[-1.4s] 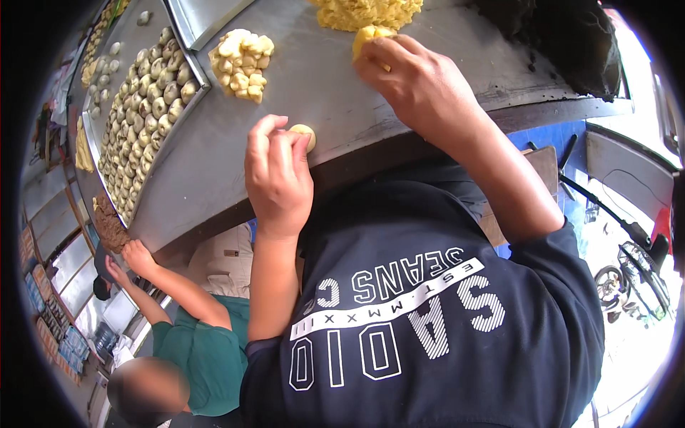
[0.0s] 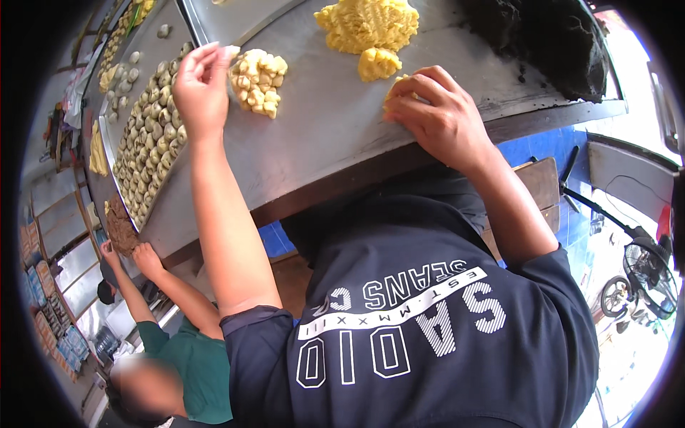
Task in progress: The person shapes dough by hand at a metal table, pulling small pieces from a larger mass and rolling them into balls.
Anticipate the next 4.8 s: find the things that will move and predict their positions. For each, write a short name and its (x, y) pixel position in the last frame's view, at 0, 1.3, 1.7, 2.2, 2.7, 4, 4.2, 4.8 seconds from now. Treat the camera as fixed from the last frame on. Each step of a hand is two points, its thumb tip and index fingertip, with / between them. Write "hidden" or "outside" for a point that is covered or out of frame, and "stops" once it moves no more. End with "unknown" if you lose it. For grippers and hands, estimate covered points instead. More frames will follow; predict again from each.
pale dough ball: (231, 51) hidden hidden (303, 145) (307, 127) (289, 154) (275, 165) (312, 148)
left hand: (230, 53)/(219, 47) (345, 79)/(328, 87) (348, 80)/(346, 89) (294, 143)/(292, 143) (315, 138)/(297, 111) (271, 143)/(294, 138) (275, 162)/(288, 153) (297, 128)/(318, 137)
right hand: (394, 119)/(393, 106) (400, 100)/(402, 90) (379, 101)/(386, 94) (388, 125)/(374, 107) (336, 145)/(321, 133) (315, 133)/(311, 128) (365, 107)/(364, 102) (406, 131)/(394, 122)

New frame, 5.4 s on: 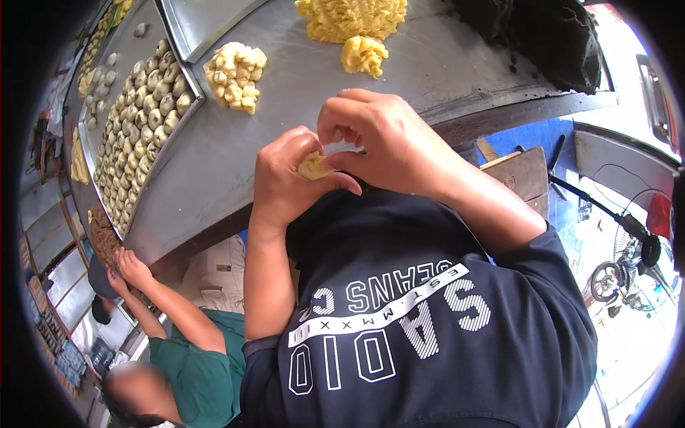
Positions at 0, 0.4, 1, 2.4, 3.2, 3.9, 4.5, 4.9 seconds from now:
pale dough ball: (315, 166) (292, 157) hidden hidden (292, 152) (287, 153) outside outside
small lump of yellow filling: (364, 56) (364, 56) hidden (361, 78) (374, 53) stops
left hand: (352, 179)/(321, 158) (337, 163)/(311, 155) (290, 102)/(310, 125) (312, 146)/(292, 115) (279, 111)/(275, 106) (319, 156)/(276, 113) (232, 66)/(197, 35) (258, 60)/(245, 50)
right hand: (332, 158)/(330, 143) (336, 110)/(333, 95) (361, 50)/(361, 48) (362, 110)/(349, 96) (378, 118)/(367, 111) (383, 100)/(371, 84) (381, 102)/(369, 84) (386, 98)/(373, 83)

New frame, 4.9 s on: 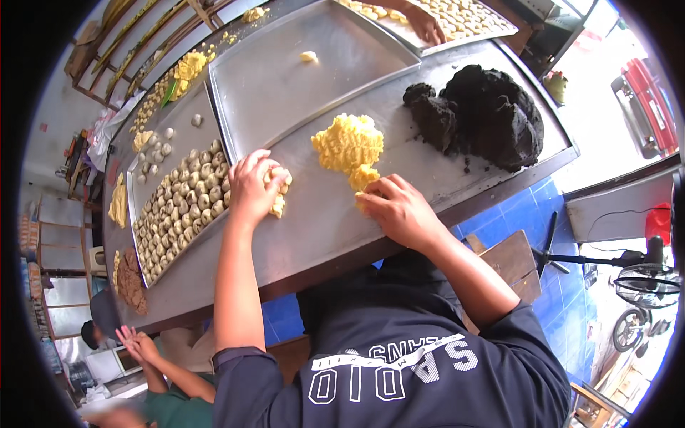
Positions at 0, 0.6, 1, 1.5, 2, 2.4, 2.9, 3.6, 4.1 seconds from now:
pale dough ball: hidden (284, 222) (268, 233) (287, 242) (295, 240) hidden hidden (305, 251) (298, 255)
left hand: (283, 177)/(274, 168) (286, 227)/(283, 220) (247, 230)/(251, 221) (293, 244)/(287, 235) (301, 249)/(290, 234) (305, 251)/(299, 244) (302, 257)/(299, 249) (326, 198)/(318, 207) (286, 252)/(281, 249)
right hand: (371, 212)/(362, 201) (359, 219)/(361, 205) (364, 219)/(359, 205) (372, 222)/(374, 215) (366, 228)/(361, 209) (364, 222)/(362, 212) (351, 220)/(354, 215) (368, 215)/(367, 206) (379, 218)/(373, 209)

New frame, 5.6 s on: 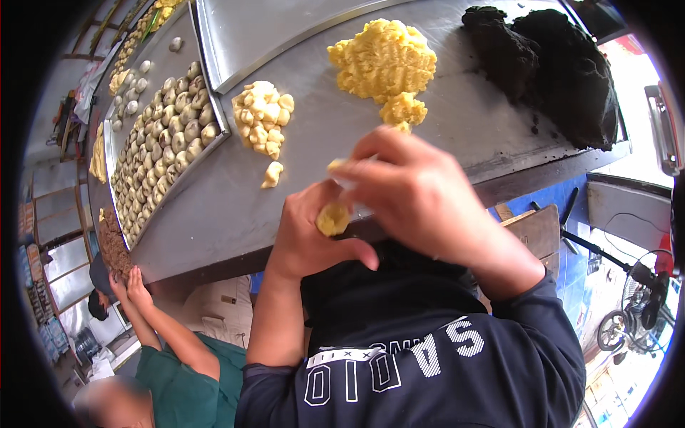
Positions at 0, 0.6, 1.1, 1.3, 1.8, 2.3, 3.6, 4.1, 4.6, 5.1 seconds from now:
pale dough ball: (333, 218) (324, 210) (338, 234) (330, 224) (329, 207) (328, 191) (319, 208) (329, 211) hidden hidden
pale dough ball: (273, 174) (273, 174) (273, 174) (273, 174) (273, 174) (273, 174) (273, 174) (273, 174) (273, 174) (249, 176)
left hand: (373, 246)/(345, 201) (369, 247)/(337, 204) (381, 245)/(349, 225) (376, 234)/(341, 218) (327, 203)/(323, 220) (325, 196)/(333, 171) (321, 216)/(318, 209) (331, 175)/(318, 180) (237, 157)/(224, 148) (246, 178)/(242, 170)
right hand: (362, 202)/(344, 178) (376, 189)/(372, 168) (344, 222)/(326, 184) (385, 169)/(368, 145) (386, 175)/(376, 161) (355, 136)/(350, 116) (409, 181)/(401, 168) (418, 173)/(415, 171) (404, 179)/(401, 164) (407, 165)/(401, 145)

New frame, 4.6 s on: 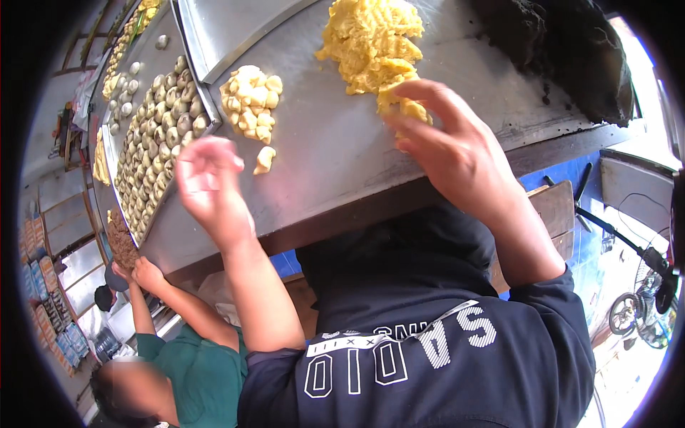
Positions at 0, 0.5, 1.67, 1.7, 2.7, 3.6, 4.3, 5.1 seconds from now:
pale dough ball: (264, 159) (243, 164) hidden hidden (306, 179) (333, 188) (322, 186) (340, 213)
left hand: (226, 147)/(214, 138) (242, 166)/(237, 158) (329, 143)/(309, 140) (333, 109)/(307, 121) (293, 177)/(288, 178) (381, 200)/(352, 166) (304, 181)/(339, 175) (375, 218)/(360, 190)
right hand: (405, 155)/(401, 139) (408, 140)/(400, 119) (400, 142)/(398, 128) (397, 142)/(395, 128) (401, 172)/(386, 138) (370, 216)/(348, 194) (393, 122)/(383, 90) (350, 204)/(327, 151)

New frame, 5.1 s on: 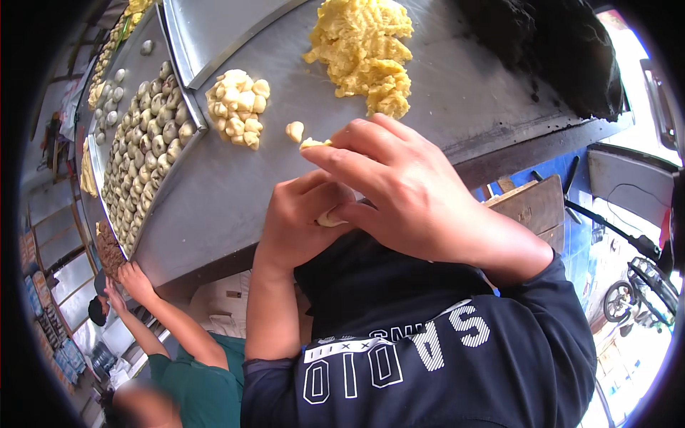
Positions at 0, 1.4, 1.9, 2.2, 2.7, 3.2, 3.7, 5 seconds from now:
pale dough ball: (331, 218) hidden (276, 201) (291, 192) (316, 178) (308, 184) (307, 183) (296, 180)
left hand: (366, 221)/(350, 194) (287, 180)/(291, 199) (295, 183)/(298, 208) (311, 160)/(309, 134) (317, 184)/(320, 139) (316, 182)/(301, 150) (303, 173)/(294, 170) (312, 193)/(287, 145)
right hand: (341, 209)/(315, 155) (364, 102)/(353, 97) (356, 117)/(347, 103) (386, 107)/(369, 96) (444, 143)/(425, 128) (386, 144)/(373, 116) (383, 137)/(358, 122) (403, 141)/(378, 131)

